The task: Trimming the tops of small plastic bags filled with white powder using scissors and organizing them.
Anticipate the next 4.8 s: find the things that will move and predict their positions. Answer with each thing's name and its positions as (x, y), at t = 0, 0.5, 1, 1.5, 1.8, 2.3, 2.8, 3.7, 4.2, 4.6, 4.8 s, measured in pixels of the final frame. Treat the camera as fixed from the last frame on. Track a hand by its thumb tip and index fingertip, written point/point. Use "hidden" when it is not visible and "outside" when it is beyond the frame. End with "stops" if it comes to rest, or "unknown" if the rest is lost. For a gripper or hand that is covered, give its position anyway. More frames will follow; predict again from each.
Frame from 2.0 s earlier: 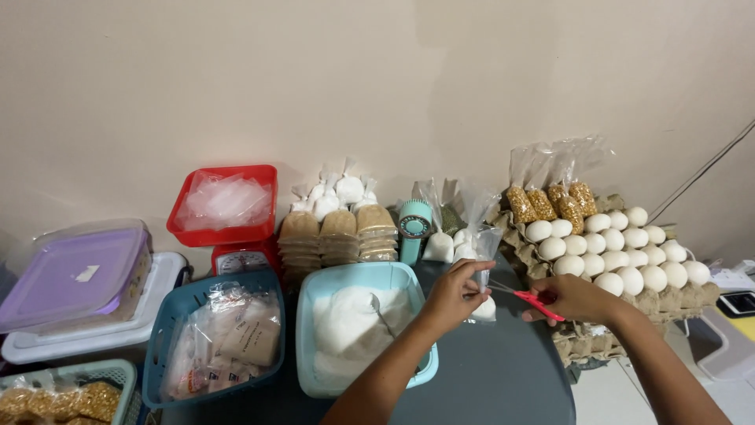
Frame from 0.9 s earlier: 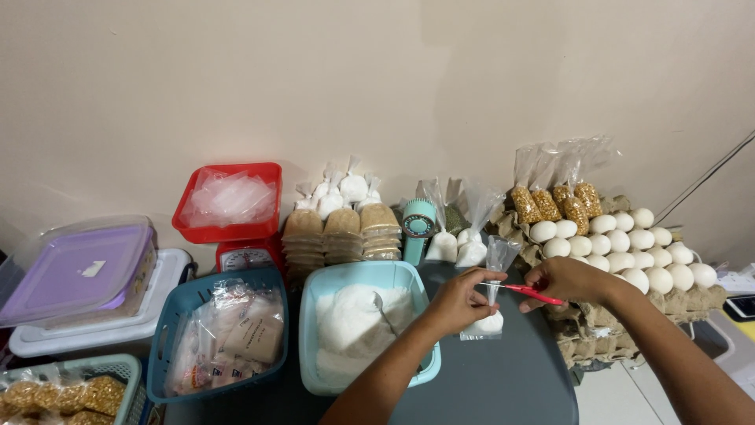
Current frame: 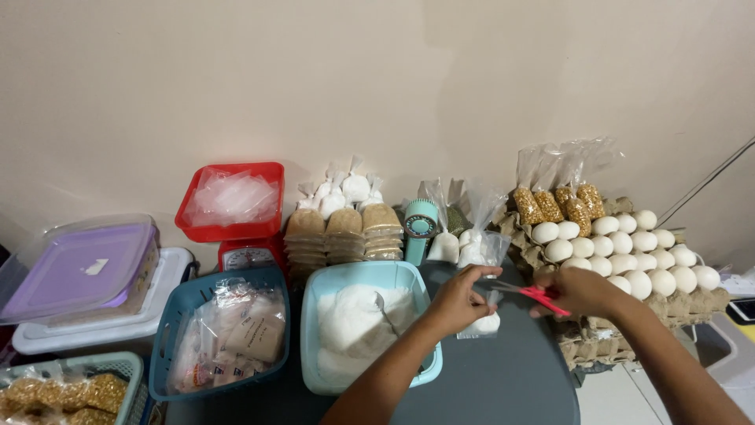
red-handled scissors: (531, 293) (504, 310) (504, 311) (499, 311) stops
small bag of white powder: (484, 322) (475, 316) (472, 312) stops
clear plastic bag top: (492, 250) (481, 247) (415, 195) (239, 154) (244, 171) (253, 180) (255, 189) hidden hidden hidden hidden
left hand: (495, 310)/(500, 273) (489, 292)/(490, 270) (410, 208)/(401, 188) (219, 155)/(224, 155) (222, 167)/(233, 169) (236, 172)/(251, 166) (253, 183)/(246, 183) (269, 200)/(251, 179) (258, 166)/(253, 169) (247, 159)/(252, 154) (257, 149)/(238, 131)
right hand: (531, 314)/(544, 308) (477, 322)/(490, 305) (478, 317)/(492, 311) (473, 317)/(488, 313) (473, 319)/(488, 313) (472, 318)/(485, 313) (472, 321)/(485, 313) (471, 319)/(481, 308) (472, 320)/(484, 312) stops

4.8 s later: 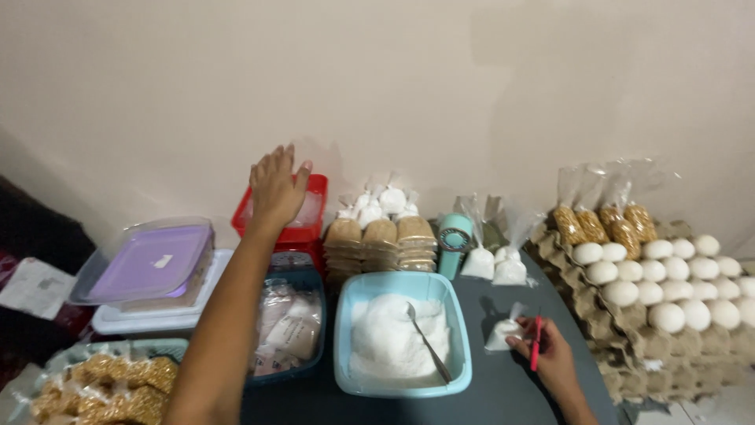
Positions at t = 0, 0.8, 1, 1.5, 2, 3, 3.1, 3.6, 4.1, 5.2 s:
red-handled scissors: (537, 338) (547, 332) (544, 332) (532, 325) (531, 325) (533, 328) (532, 329) (535, 324) (537, 322) (561, 325)
small bag of white powder: (504, 334) (508, 341) (510, 345) (505, 344) (503, 345) (508, 343) (506, 344) (505, 341) (517, 320) (521, 318)
left hand: (306, 162)/(290, 146) (522, 316)/(523, 318) (525, 317)/(526, 318) (515, 312)/(517, 313) (515, 310)/(517, 312) (520, 311)/(519, 311) (519, 310)/(519, 311) (520, 309)/(519, 307) (525, 293)/(523, 292) (539, 325)/(515, 316)
right hand: (510, 341)/(525, 335) (517, 334)/(525, 323) (517, 333)/(522, 324) (509, 325)/(516, 324) (506, 322)/(511, 320) (512, 325)/(518, 325) (511, 326)/(514, 326) (509, 324)/(512, 318) (508, 328)/(513, 305) (527, 328)/(538, 313)

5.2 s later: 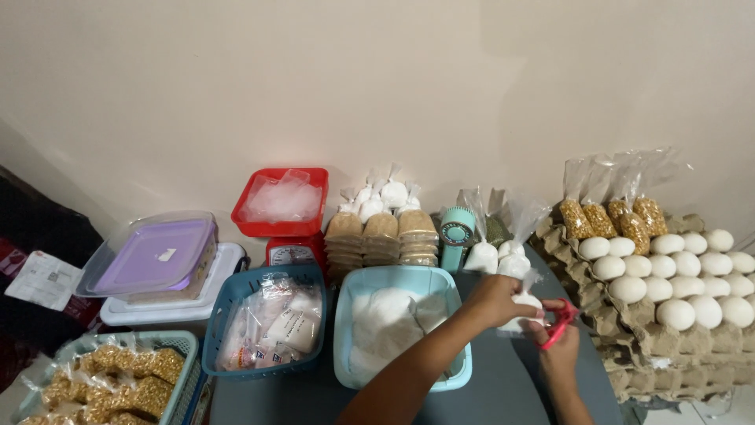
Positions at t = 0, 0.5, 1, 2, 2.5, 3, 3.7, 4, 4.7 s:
red-handled scissors: (565, 316) (550, 312) (551, 313) (542, 317) (540, 318) (541, 313) (538, 311) (537, 299) (562, 306)
small bag of white powder: (524, 309) (461, 223) (400, 169) (406, 186) (404, 197) stops
left hand: (542, 315)/(518, 307) (465, 222)/(457, 205) (411, 170)/(398, 162) (415, 180)/(402, 174) (408, 193)/(396, 191) (396, 169)/(396, 176) (403, 132)/(410, 131) (517, 279)/(517, 278) (512, 267)/(527, 257)
right hand: (530, 319)/(542, 304) (522, 314)/(529, 301) (519, 319)/(524, 305) (511, 323)/(521, 307) (509, 323)/(520, 307) (509, 320)/(523, 299) (533, 310)/(531, 297) (531, 308)/(526, 297) (542, 307)/(547, 306)

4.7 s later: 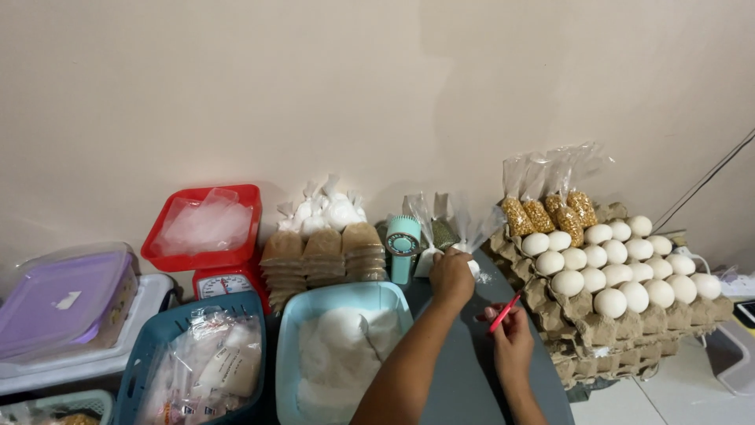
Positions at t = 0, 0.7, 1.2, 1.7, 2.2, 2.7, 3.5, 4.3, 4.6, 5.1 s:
red-handled scissors: (508, 308) (533, 310) (417, 289) (349, 289) (354, 294) (350, 297) (378, 289) (464, 290) (489, 305) (499, 327)
small bag of white powder: (470, 267) (476, 329) (368, 389) (311, 396) (316, 400) (324, 397) (343, 388) (417, 322) (454, 320) (441, 331)
left hand: (460, 271)/(473, 259) (482, 314)/(475, 305) (370, 355)/(354, 341) (306, 355)/(303, 356) (314, 361)/(310, 359) (319, 356)/(316, 349) (337, 367)/(325, 360) (425, 300)/(431, 273) (454, 293)/(464, 273) (445, 314)/(461, 296)
right hand: (489, 311)/(495, 309) (514, 309)/(516, 299) (372, 311)/(376, 310) (308, 307)/(325, 318) (314, 309)/(327, 313) (314, 322)/(326, 298) (332, 315)/(340, 316) (425, 301)/(432, 280) (449, 319)/(460, 297) (461, 339)/(470, 320)

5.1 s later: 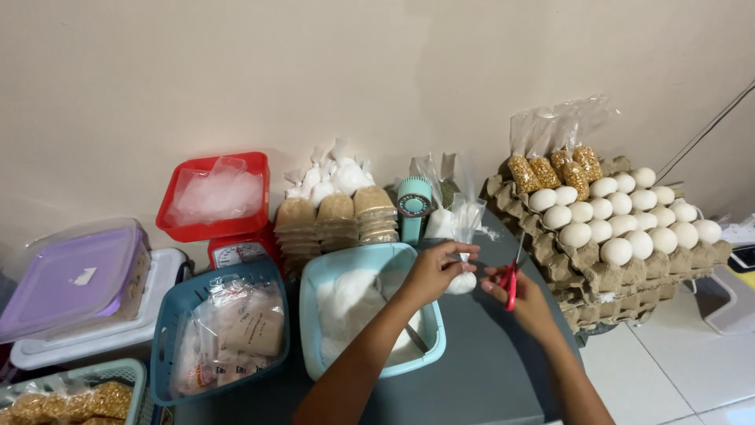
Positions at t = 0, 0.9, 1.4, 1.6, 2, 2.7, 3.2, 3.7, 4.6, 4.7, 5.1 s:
red-handled scissors: (513, 275) (509, 281) (498, 268) (497, 266) (498, 265) (496, 266) (501, 267) (534, 274) (479, 285) stops
clear plastic bag top: hidden hidden hidden hidden hidden hidden (466, 242) (465, 237) (338, 153) (291, 143) (218, 165)
left hand: (464, 265)/(478, 247) (464, 280)/(476, 240) (460, 280)/(475, 237) (460, 281)/(477, 241) (461, 279)/(476, 240) (461, 279)/(477, 239) (461, 277)/(477, 239) (463, 277)/(476, 237) (321, 175)/(336, 151) (283, 152)/(286, 143) (199, 157)/(203, 158)
right hand: (478, 288)/(485, 271) (516, 301)/(518, 297) (501, 286)/(501, 282) (503, 283)/(501, 279) (501, 283)/(501, 278) (501, 281)/(503, 281) (509, 283)/(510, 284) (513, 301)/(512, 284) (454, 295)/(470, 283) stops

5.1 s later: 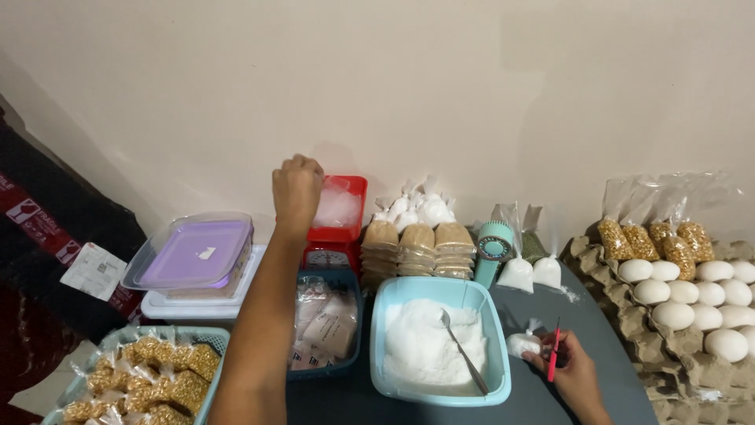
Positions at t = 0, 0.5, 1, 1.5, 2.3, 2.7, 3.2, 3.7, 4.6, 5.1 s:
red-handled scissors: (554, 349) (554, 350) (554, 353) (561, 350) (582, 342) (595, 333) (587, 337) (577, 342) stops
small bag of white powder: (523, 345) (523, 344) (523, 344) (526, 340) (537, 332) (545, 329) (529, 324) (430, 180) (404, 189) (408, 194)
left hand: (314, 174)/(317, 176) (347, 194)/(338, 189) (340, 206)/(331, 187) (349, 210)/(336, 194) (475, 297)/(477, 273) (548, 349)/(548, 317) (533, 340)/(530, 308) (428, 189)/(423, 171) (396, 194)/(396, 183) (405, 192)/(392, 182)
right hand: (525, 355)/(542, 345) (525, 354)/(544, 346) (526, 357)/(542, 347) (530, 353)/(548, 344) (542, 343)/(565, 336) (549, 339)/(567, 332) (557, 332)/(564, 329) (547, 339)/(553, 335) stops

